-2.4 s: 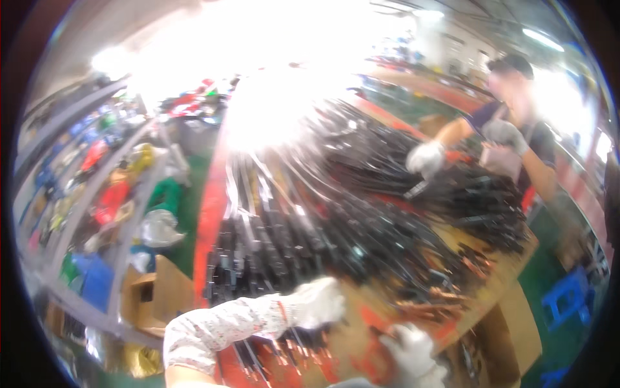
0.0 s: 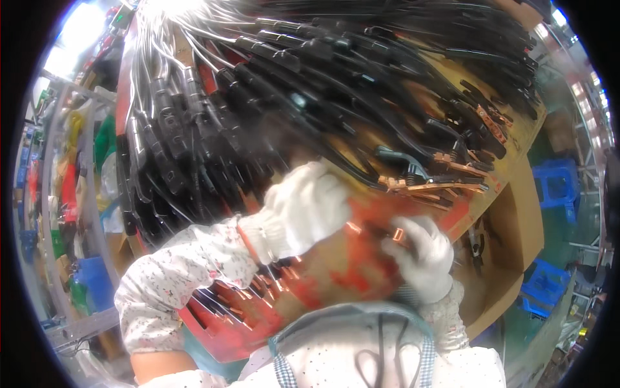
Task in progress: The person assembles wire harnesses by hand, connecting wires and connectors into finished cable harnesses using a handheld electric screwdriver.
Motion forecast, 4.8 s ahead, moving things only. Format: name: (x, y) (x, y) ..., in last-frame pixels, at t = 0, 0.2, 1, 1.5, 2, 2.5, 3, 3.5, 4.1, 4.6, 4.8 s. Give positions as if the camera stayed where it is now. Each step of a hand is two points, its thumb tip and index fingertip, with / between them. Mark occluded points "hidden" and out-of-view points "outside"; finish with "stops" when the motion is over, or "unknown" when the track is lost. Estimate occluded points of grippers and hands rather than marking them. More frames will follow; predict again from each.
silver power screwdriver: (477, 247) (477, 247) (477, 247) (477, 247) (470, 240) (465, 235) (461, 232) (518, 241) (519, 215) (498, 224) (488, 224)
copper clamp with black lever: (397, 236) (389, 236) (368, 236) (366, 229) (361, 227) (362, 225) (339, 215) (360, 214) (374, 206) (383, 210) (384, 210)
black cable with handle sleeve: (276, 160) (282, 161) (284, 167) (271, 170) (273, 170) (264, 160) (261, 149) (263, 155) (273, 157) (274, 169) (273, 172)
left hand: (330, 219)/(341, 205) (340, 228)/(348, 216) (347, 223)/(343, 225) (321, 219)/(328, 216) (329, 226)/(329, 222) (340, 237)/(338, 203) (340, 224)/(327, 195) (350, 221)/(357, 195) (355, 210)/(360, 199) (363, 213)/(357, 200) (364, 216)/(360, 199)
right hand: (384, 244)/(395, 222) (383, 245)/(395, 222) (362, 236)/(363, 211) (359, 231)/(361, 203) (352, 226)/(354, 202) (460, 248)/(464, 238) (470, 234)/(462, 233) (539, 252)/(535, 242) (477, 209)/(489, 147) (442, 233)/(479, 170) (429, 251)/(479, 161)

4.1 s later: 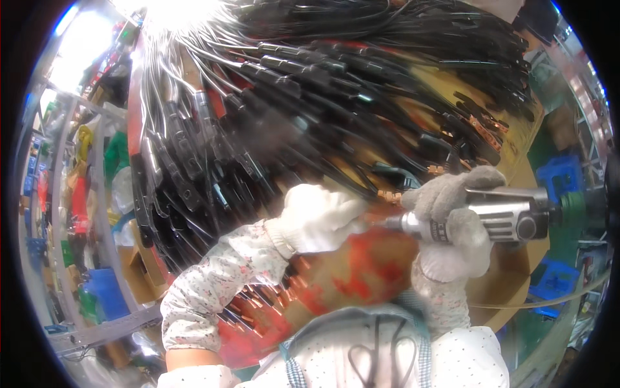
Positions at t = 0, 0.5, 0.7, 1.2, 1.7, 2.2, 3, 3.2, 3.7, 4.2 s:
silver power screwdriver: (494, 218) (489, 232) (482, 236) (466, 237) (471, 251) (532, 263) (485, 252) stops
copper clamp with black lever: (374, 218) (366, 217) (364, 215) (370, 215) (371, 218) (410, 232) (425, 226) (409, 218) stops
black cable with handle sleeve: (276, 177) (277, 187) (277, 190) (285, 195) (286, 192) (273, 165) (299, 166) (324, 180) (324, 180) hidden
black cable with handle sleeve: hidden hidden hidden hidden hidden hidden hidden hidden (265, 230) (269, 197)
left hand: (354, 223)/(358, 212) (361, 225)/(355, 213) (363, 228)/(358, 213) (367, 232)/(360, 219) (360, 228)/(360, 218) (351, 212)/(352, 200) (353, 230)/(362, 208) (352, 232)/(363, 218) (333, 263)/(337, 255) (327, 233)/(331, 227)
right hand: (459, 215)/(470, 156) (429, 239)/(458, 179) (419, 256)/(453, 173) (412, 259)/(444, 201) (411, 259)/(448, 218) (525, 242)/(530, 233) (441, 224)/(441, 213) (452, 231)/(457, 225) (493, 239)/(485, 235) (378, 262)/(385, 248)

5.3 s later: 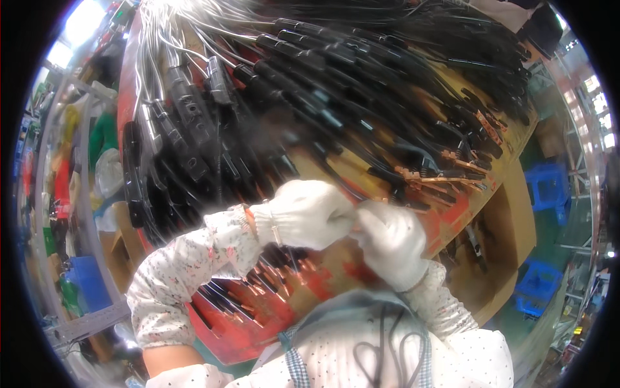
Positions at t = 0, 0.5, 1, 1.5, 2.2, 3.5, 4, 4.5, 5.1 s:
silver power screwdriver: (475, 244) (475, 244) (475, 244) (475, 244) (475, 244) (519, 218) (483, 224) (473, 231) (504, 243)
copper clamp with black lever: (358, 231) (358, 220) (357, 217) (355, 218) (365, 227) (383, 209) (380, 210) (383, 211) (373, 209)
black cable with handle sleeve: (291, 175) (284, 162) (281, 162) (280, 162) (287, 156) (289, 169) (292, 166) (294, 167) (298, 167)
left hand: (345, 226)/(343, 224) (328, 221)/(324, 217) (324, 223)/(330, 218) (321, 223)/(323, 223) (330, 226)/(328, 205) (351, 214)/(358, 197) (353, 216)/(358, 205) (354, 216)/(361, 207) (343, 212)/(352, 203)
right hand: (354, 232)/(359, 216) (359, 228)/(363, 208) (354, 226)/(360, 211) (353, 227)/(361, 215) (464, 246)/(459, 245) (500, 214)/(500, 158) (442, 222)/(441, 199) (431, 242)/(454, 185) (420, 235)/(431, 202)

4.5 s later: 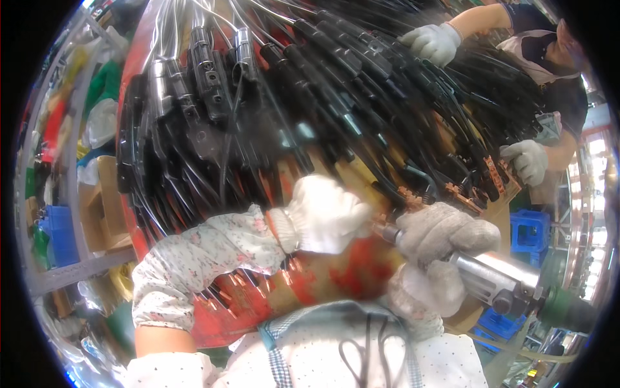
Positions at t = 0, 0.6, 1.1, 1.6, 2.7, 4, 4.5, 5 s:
silver power screwdriver: (494, 276) (485, 276) (484, 291) (453, 269) stops
copper clamp with black lever: (378, 225) (369, 221) (383, 199) (389, 215) (401, 222) stops
copper clamp with black lever: hidden hidden hidden hidden (474, 281) (395, 261) (370, 250) (358, 245)
black cable with handle sleeve: (302, 163) (306, 164) (320, 134) (374, 143) hidden (356, 185) stops
black cable with handle sleeve: hidden hidden hidden hidden hidden (287, 166) (286, 174) (278, 182)
left hand: (348, 224)/(357, 217) (338, 217)/(349, 211) (337, 184)/(348, 170) (361, 207)/(369, 189) (329, 245)/(362, 221) (343, 242)/(364, 235) (351, 248)/(356, 241) (345, 243)/(336, 249)
right hand: (433, 271)/(469, 225) (423, 261)/(437, 232) (494, 280)/(489, 280) (432, 252)/(431, 251) (457, 305)/(467, 267) (376, 275)/(401, 230) (362, 258)/(374, 239) (354, 248)/(359, 231)

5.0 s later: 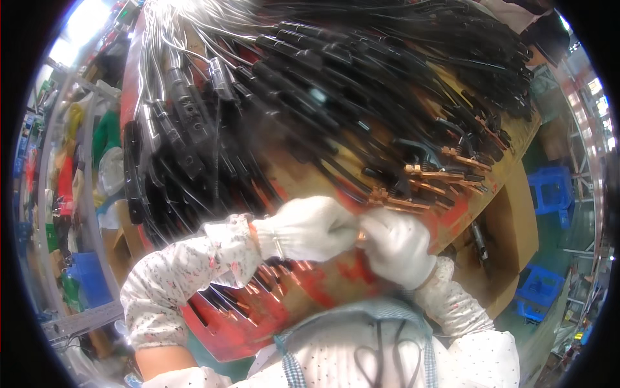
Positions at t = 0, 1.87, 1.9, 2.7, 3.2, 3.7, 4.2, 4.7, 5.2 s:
silver power screwdriver: (480, 242) (510, 248) (515, 248) (508, 239) (508, 246) (518, 260) (511, 256) (470, 226) hidden
copper clamp with black lever: (363, 236) (388, 222) (388, 223) (387, 220) (390, 222) (393, 217) (383, 225) (402, 210) (402, 210)
black cable with handle sleeve: (271, 189) (279, 174) (280, 173) (286, 180) (289, 177) (302, 178) (299, 168) (318, 174) (312, 180)
left hand: (348, 235)/(341, 243) (360, 228)/(368, 209) (360, 228)/(368, 210) (370, 227)/(362, 214) (373, 230)/(369, 217) (371, 228)/(373, 215) (355, 222)/(361, 211) (327, 194)/(329, 160) (229, 176)/(210, 138)
right hand: (361, 240)/(361, 221) (521, 249)/(517, 238) (530, 250)/(527, 237) (479, 228)/(489, 178) (436, 248)/(494, 191) (438, 254)/(451, 225) (513, 245)/(516, 235) (484, 232)/(483, 232) (492, 220)/(483, 212)

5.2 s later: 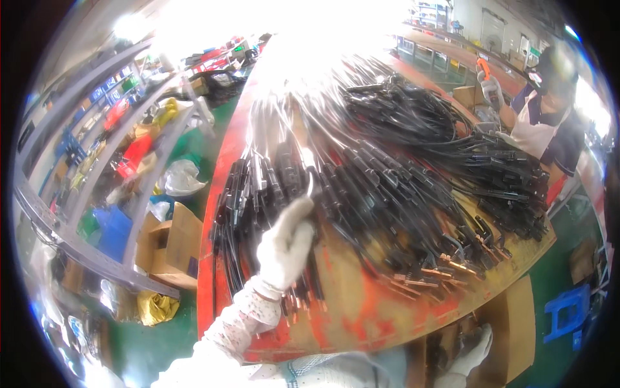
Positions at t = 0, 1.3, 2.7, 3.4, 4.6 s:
black cable with handle sleeve: (312, 199) (327, 255) (328, 258) (325, 243) (333, 251)
left hand: (305, 225)/(304, 199) (255, 268)/(253, 238) (315, 293)/(323, 283) (341, 293)/(341, 287) (374, 304)/(367, 295)
right hand: (487, 330)/(481, 324) (326, 279)/(337, 260) (337, 300)/(353, 290) (422, 320)/(425, 317) (464, 332)/(472, 331)

